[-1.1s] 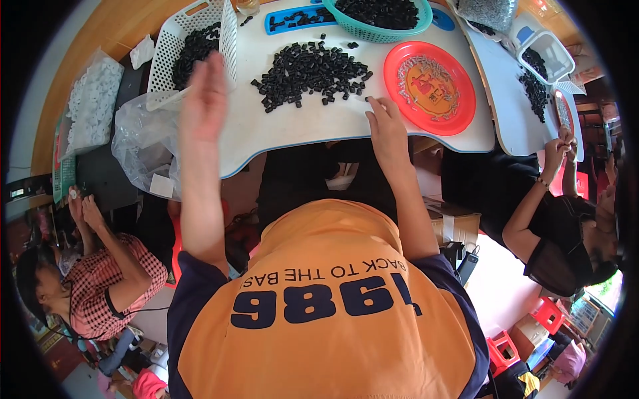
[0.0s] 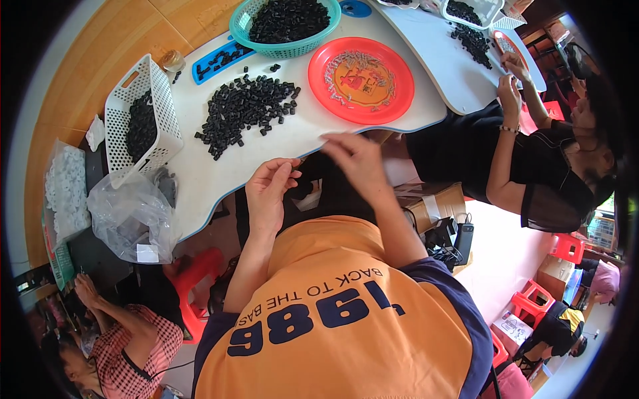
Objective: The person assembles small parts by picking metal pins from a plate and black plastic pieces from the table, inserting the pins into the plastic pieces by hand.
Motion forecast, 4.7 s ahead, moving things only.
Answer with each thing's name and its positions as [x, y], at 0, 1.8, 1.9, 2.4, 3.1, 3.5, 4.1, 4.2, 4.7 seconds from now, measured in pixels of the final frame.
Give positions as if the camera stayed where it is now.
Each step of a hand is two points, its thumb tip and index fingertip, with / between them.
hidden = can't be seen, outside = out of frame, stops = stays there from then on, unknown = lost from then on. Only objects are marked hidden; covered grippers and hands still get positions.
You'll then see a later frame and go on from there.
small black plastic piece: [296, 167] [277, 178] [276, 177] [248, 180] [241, 183] [235, 189] [248, 198] [249, 196] [263, 189]
small black plastic piece: hidden hidden hidden hidden hidden [245, 160] [254, 192] [255, 191] [266, 188]
left hand: [285, 177]/[289, 170] [274, 195]/[275, 186] [273, 194]/[274, 185] [247, 198]/[248, 185] [240, 202]/[240, 190] [235, 207]/[236, 196] [246, 216]/[245, 204] [246, 215]/[246, 203] [257, 207]/[258, 196]
right hand: [325, 158]/[324, 151] [289, 196]/[278, 185] [287, 198]/[277, 187] [269, 136]/[264, 130] [257, 144]/[257, 140] [250, 170]/[247, 163] [261, 205]/[258, 197] [262, 204]/[259, 197] [272, 204]/[271, 196]

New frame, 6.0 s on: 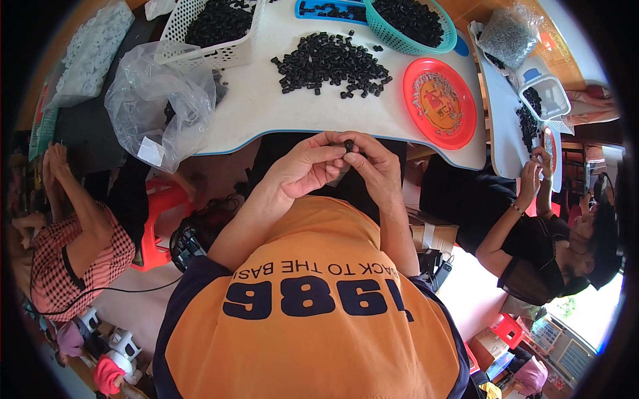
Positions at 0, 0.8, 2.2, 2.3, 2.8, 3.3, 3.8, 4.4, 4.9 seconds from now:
small black plastic piece: [348, 146] [354, 150] hidden hidden hidden hidden hidden [396, 138] [377, 145]
small black plastic piece: [349, 144] [355, 148] hidden hidden hidden hidden hidden [397, 139] [379, 147]
small black plastic piece: hidden hidden hidden [344, 94] [343, 95] [337, 93] [356, 105] [356, 128] [347, 131]
small metal pin: hidden hidden hidden hidden hidden hidden [440, 111] [361, 126] [349, 128]
left hand: [334, 159]/[339, 150] [341, 158]/[345, 152] [346, 108]/[342, 100] [342, 108]/[339, 101] [337, 108]/[339, 99] [331, 105]/[332, 99] [345, 121]/[347, 111] [350, 147]/[348, 123] [344, 149]/[342, 129]
right hand: [341, 167]/[338, 149] [345, 170]/[344, 153] [511, 382]/[555, 379] [504, 384]/[551, 388] [538, 310]/[564, 303] [444, 138]/[443, 133] [434, 126]/[434, 121] [362, 140]/[363, 131] [352, 144]/[353, 136]

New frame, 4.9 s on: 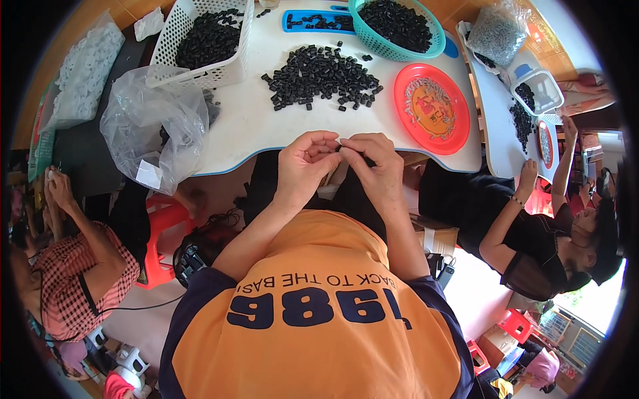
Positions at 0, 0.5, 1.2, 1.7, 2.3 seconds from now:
small black plastic piece: [337, 148] [315, 137] [313, 136] [322, 147] [324, 147]
small black plastic piece: hidden [323, 96] [341, 121] [328, 146] [329, 146]
left hand: [336, 166]/[333, 146] [313, 158]/[311, 144] [304, 155]/[308, 142] [309, 161]/[317, 150] [310, 156]/[317, 151]
right hand: [343, 161]/[344, 153] [329, 111]/[325, 103] [337, 137]/[331, 127] [329, 164]/[327, 152] [333, 164]/[333, 152]

